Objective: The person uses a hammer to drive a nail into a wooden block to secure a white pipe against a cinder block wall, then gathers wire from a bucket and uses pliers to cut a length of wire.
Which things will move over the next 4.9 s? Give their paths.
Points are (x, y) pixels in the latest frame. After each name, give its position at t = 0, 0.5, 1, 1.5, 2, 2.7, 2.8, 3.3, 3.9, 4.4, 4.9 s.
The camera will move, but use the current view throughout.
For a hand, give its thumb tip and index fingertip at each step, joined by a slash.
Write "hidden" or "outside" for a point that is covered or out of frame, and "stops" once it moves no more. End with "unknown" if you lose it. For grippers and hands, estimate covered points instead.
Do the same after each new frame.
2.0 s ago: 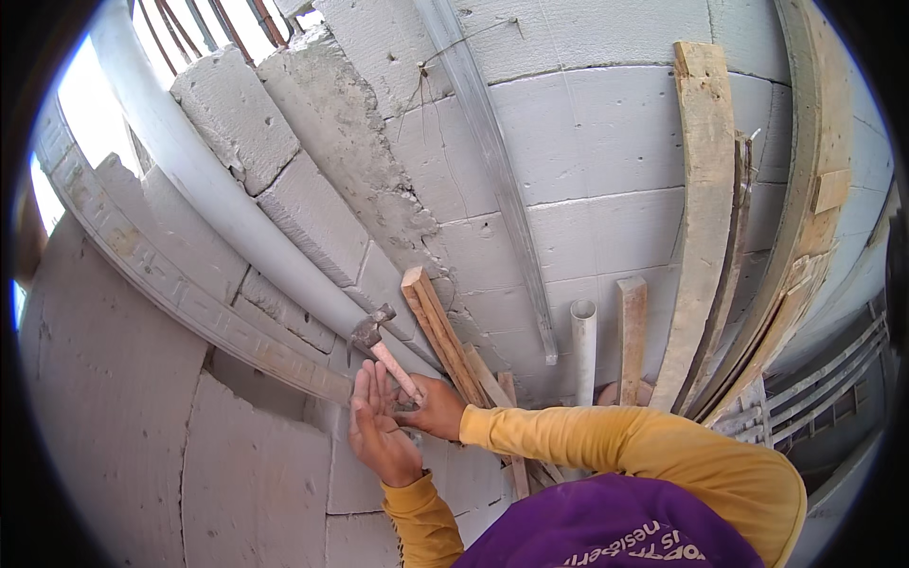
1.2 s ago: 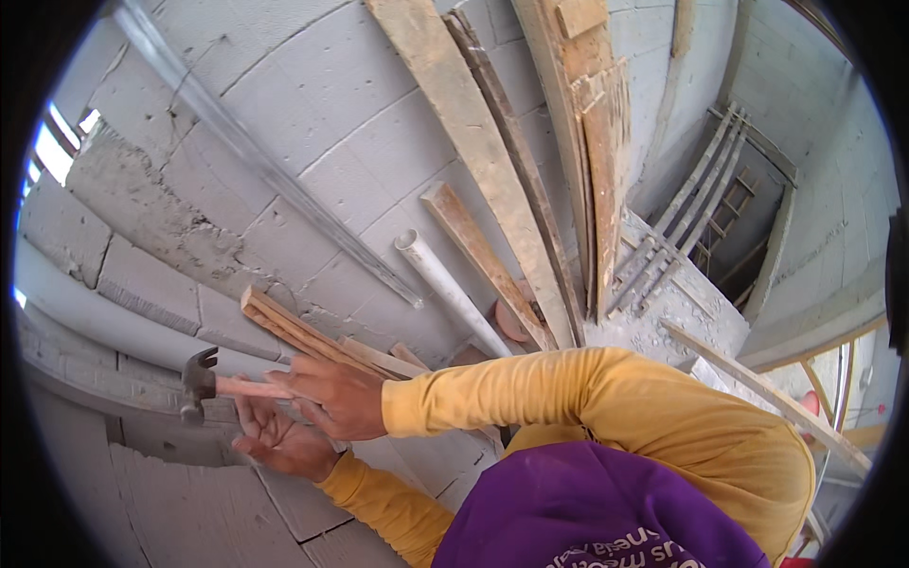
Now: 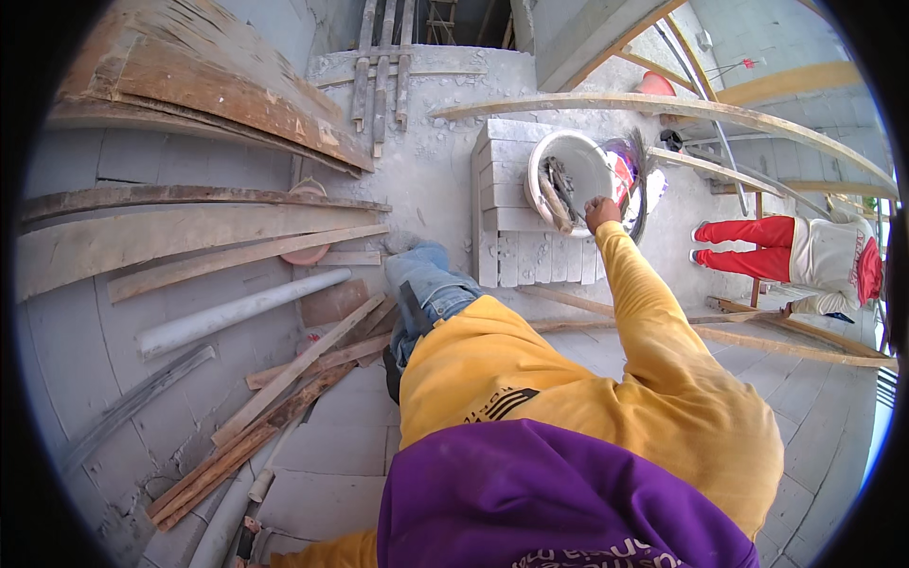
claw hammer with pink handle: (246, 544) outside outside outside outside outside outside outside (226, 488) (242, 505) (244, 492)
single steel nail: hidden hidden hidden hidden (312, 266) (241, 547) (238, 550) outside outside outside outside
left hand: outside outside outside outside outside outside outside outside/(212, 565) outside outside (240, 550)/(230, 540)
right hand: (588, 206)/(589, 204) (584, 197)/(586, 197) (592, 183)/(595, 184) (592, 185)/(595, 182) (304, 255)/(304, 254) (241, 540)/(234, 542) (235, 542)/(228, 545) (216, 554)/(209, 562) (242, 463)/(240, 455) (260, 482)/(259, 467) (263, 479)/(261, 469)

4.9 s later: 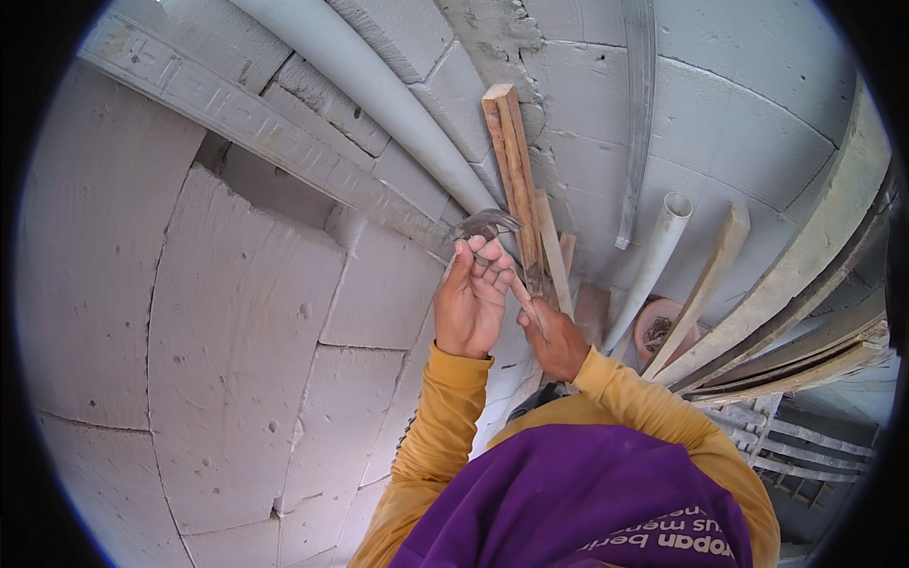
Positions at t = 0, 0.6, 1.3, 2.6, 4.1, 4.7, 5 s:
claw hammer with pink handle: (511, 273) (511, 262) (557, 285) (536, 273) (491, 188) stops
single steel nail: (430, 226) (462, 236) (467, 236) (453, 241) hidden hidden hidden
left hand: (456, 249)/(473, 246) (438, 234)/(455, 223) (444, 230)/(457, 221) (436, 232)/(450, 211) (369, 186)/(318, 177) (355, 166)/(337, 164) (367, 165)/(337, 163)
right hand: (523, 320)/(531, 317) (528, 317)/(533, 315) (533, 328)/(544, 346) (527, 307)/(535, 326) (463, 252)/(463, 244) stops

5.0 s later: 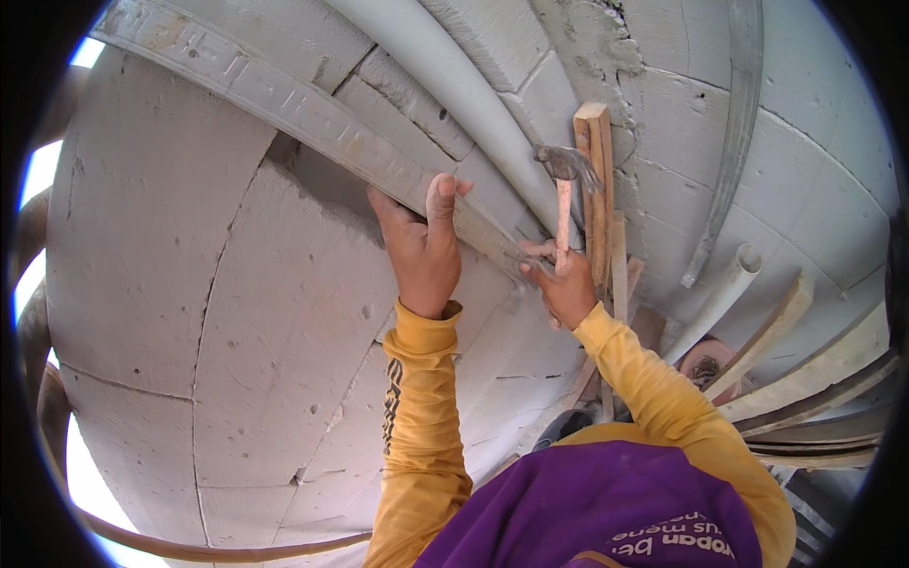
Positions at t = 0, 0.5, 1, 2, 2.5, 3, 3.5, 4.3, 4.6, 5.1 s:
claw hammer with pink handle: (564, 206) (607, 300) (614, 332) (574, 301) (557, 294) (561, 291) (595, 313) (587, 528) (552, 556) outside
left hand: (446, 180)/(416, 169) (447, 177)/(416, 169) (446, 177)/(415, 167) (443, 177)/(414, 169) (447, 174)/(418, 168) (451, 175)/(417, 166) (441, 169)/(420, 161) (441, 130)/(445, 146) (441, 128)/(378, 132) (595, 272)/(511, 182)
right hand: (528, 267)/(532, 257) (575, 321)/(581, 350) (564, 331)/(569, 355) (556, 313)/(560, 326) (555, 307)/(555, 309) (554, 303)/(556, 300) (594, 333)/(597, 340) (565, 524)/(558, 530) (538, 539)/(527, 536) outside/(522, 566)

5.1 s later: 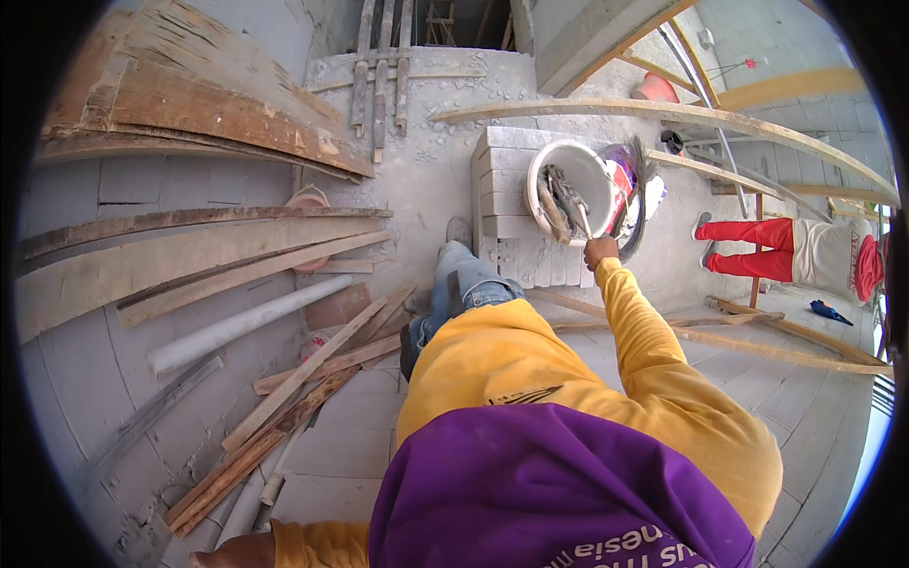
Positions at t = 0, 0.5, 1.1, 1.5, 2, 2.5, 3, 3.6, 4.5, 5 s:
bunch of long nails: hidden hidden hidden hidden hidden hidden hidden (602, 201) (618, 186) (577, 248)
left hand: (194, 559)/outside (186, 380)/(172, 383) (358, 144)/(354, 142) (395, 139)/(393, 141) (431, 158)/(429, 160) (446, 147)/(438, 143) (437, 133)/(437, 133) (400, 59)/(401, 60) (470, 110)/(472, 116) (471, 74)/(468, 78)
right hand: (588, 242)/(586, 249) (587, 236)/(593, 240) (569, 244)/(571, 245) (572, 201)/(574, 206) (569, 207)/(568, 210) (575, 218)/(577, 222) (579, 219)/(582, 224) (600, 199)/(601, 209) (629, 186)/(618, 181) (574, 243)/(559, 243)

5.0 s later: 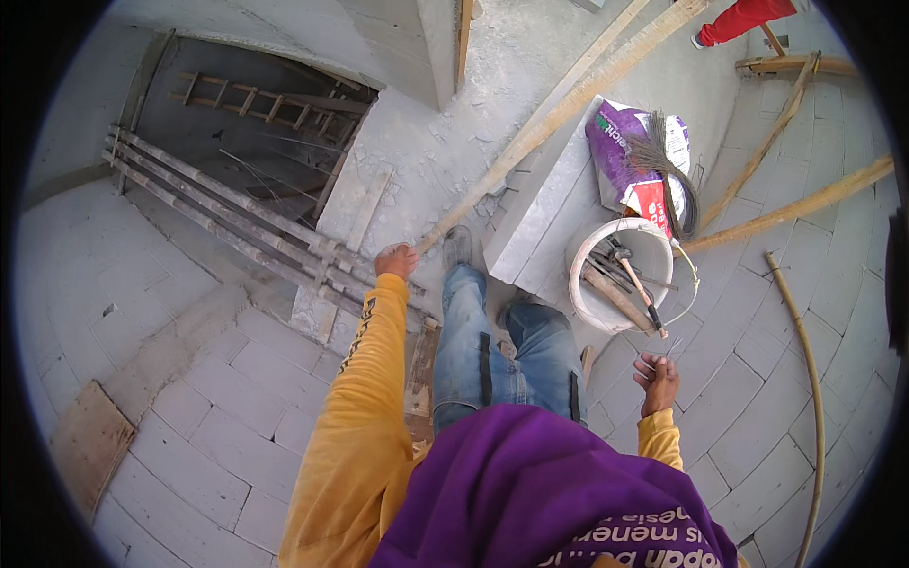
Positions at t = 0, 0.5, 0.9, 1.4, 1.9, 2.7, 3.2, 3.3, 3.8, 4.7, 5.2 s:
bunch of long nails: (668, 354) hidden hidden hidden (600, 327) (726, 387) (682, 423) (682, 427) (653, 429) (636, 454) (627, 462)
thin piece of tie wire: hidden hidden (449, 182) (395, 197) (373, 291) hidden hidden hidden (696, 333) hidden hidden
left hand: (406, 244)/(408, 245) (435, 182)/(434, 182) (448, 168)/(446, 166) (378, 192)/(388, 194) (341, 310)/(367, 292) (637, 413)/(650, 381) (675, 387)/(673, 380) (675, 385)/(675, 382) (711, 319)/(711, 312) (688, 249)/(689, 240) (692, 244)/(689, 230)
right hand: (663, 355)/(651, 359) (576, 380)/(572, 392) (569, 376)/(566, 387) (572, 368)/(570, 376) (599, 336)/(583, 339) (716, 403)/(694, 406) (667, 441)/(650, 445) (665, 445)/(650, 448) (649, 434)/(633, 429) (642, 461)/(621, 444) (631, 469)/(610, 450)

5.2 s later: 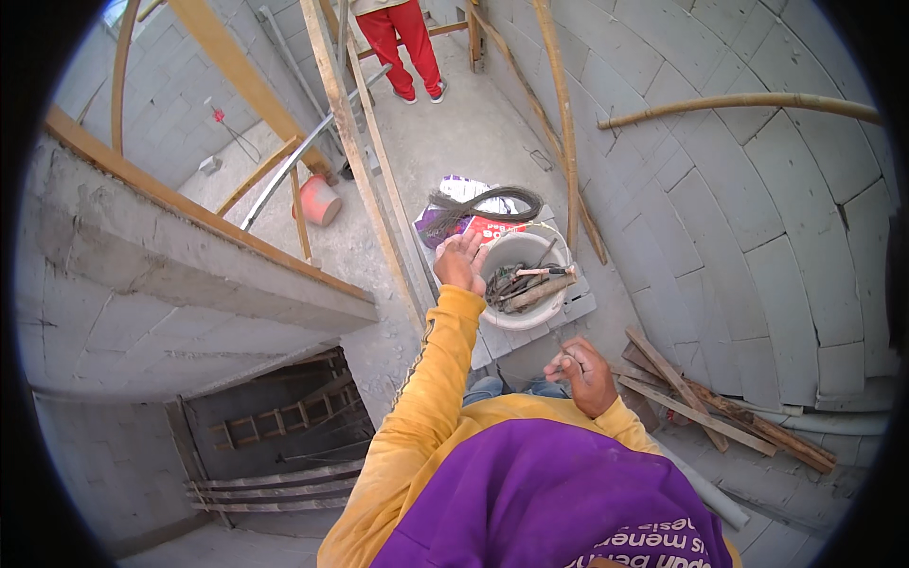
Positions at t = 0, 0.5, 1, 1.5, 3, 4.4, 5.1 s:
bunch of long nails: (571, 356) (558, 361) (626, 313) (597, 342) (579, 319) (561, 322) (558, 214)
thin piece of tie wire: hidden (474, 239) hidden hidden hidden (544, 310) (569, 173)
left hand: (455, 239)/(459, 233) (467, 227)/(470, 227) (432, 227)/(430, 244) (448, 269)/(445, 273) (564, 352)/(564, 336) (562, 312)/(567, 312) (561, 194)/(578, 209)
right hand: (567, 356)/(556, 364) (559, 367)/(548, 374) (620, 324)/(614, 326) (592, 342)/(586, 341) (593, 330)/(589, 324) (576, 330)/(570, 328) (567, 293)/(553, 290)

